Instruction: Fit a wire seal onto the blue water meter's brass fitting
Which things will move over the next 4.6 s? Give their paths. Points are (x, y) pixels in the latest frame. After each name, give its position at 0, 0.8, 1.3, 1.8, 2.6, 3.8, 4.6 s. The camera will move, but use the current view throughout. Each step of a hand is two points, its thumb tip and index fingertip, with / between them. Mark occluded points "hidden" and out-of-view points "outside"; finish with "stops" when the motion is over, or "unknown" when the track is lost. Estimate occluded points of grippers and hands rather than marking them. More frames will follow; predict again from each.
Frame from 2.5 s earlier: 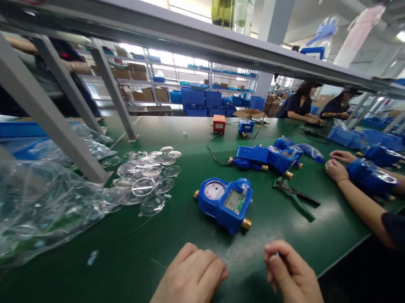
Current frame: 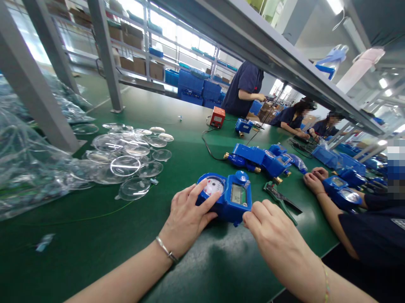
right hand: (253, 226)/(249, 231) (251, 228)/(247, 232) (249, 224)/(245, 229) (244, 217)/(240, 222) (247, 235)/(242, 235) (245, 248)/(246, 246) (244, 252)/(248, 257)

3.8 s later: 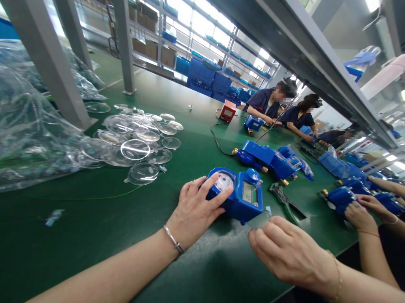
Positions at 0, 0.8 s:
right hand: (256, 247)/(255, 245) (253, 251)/(257, 256)

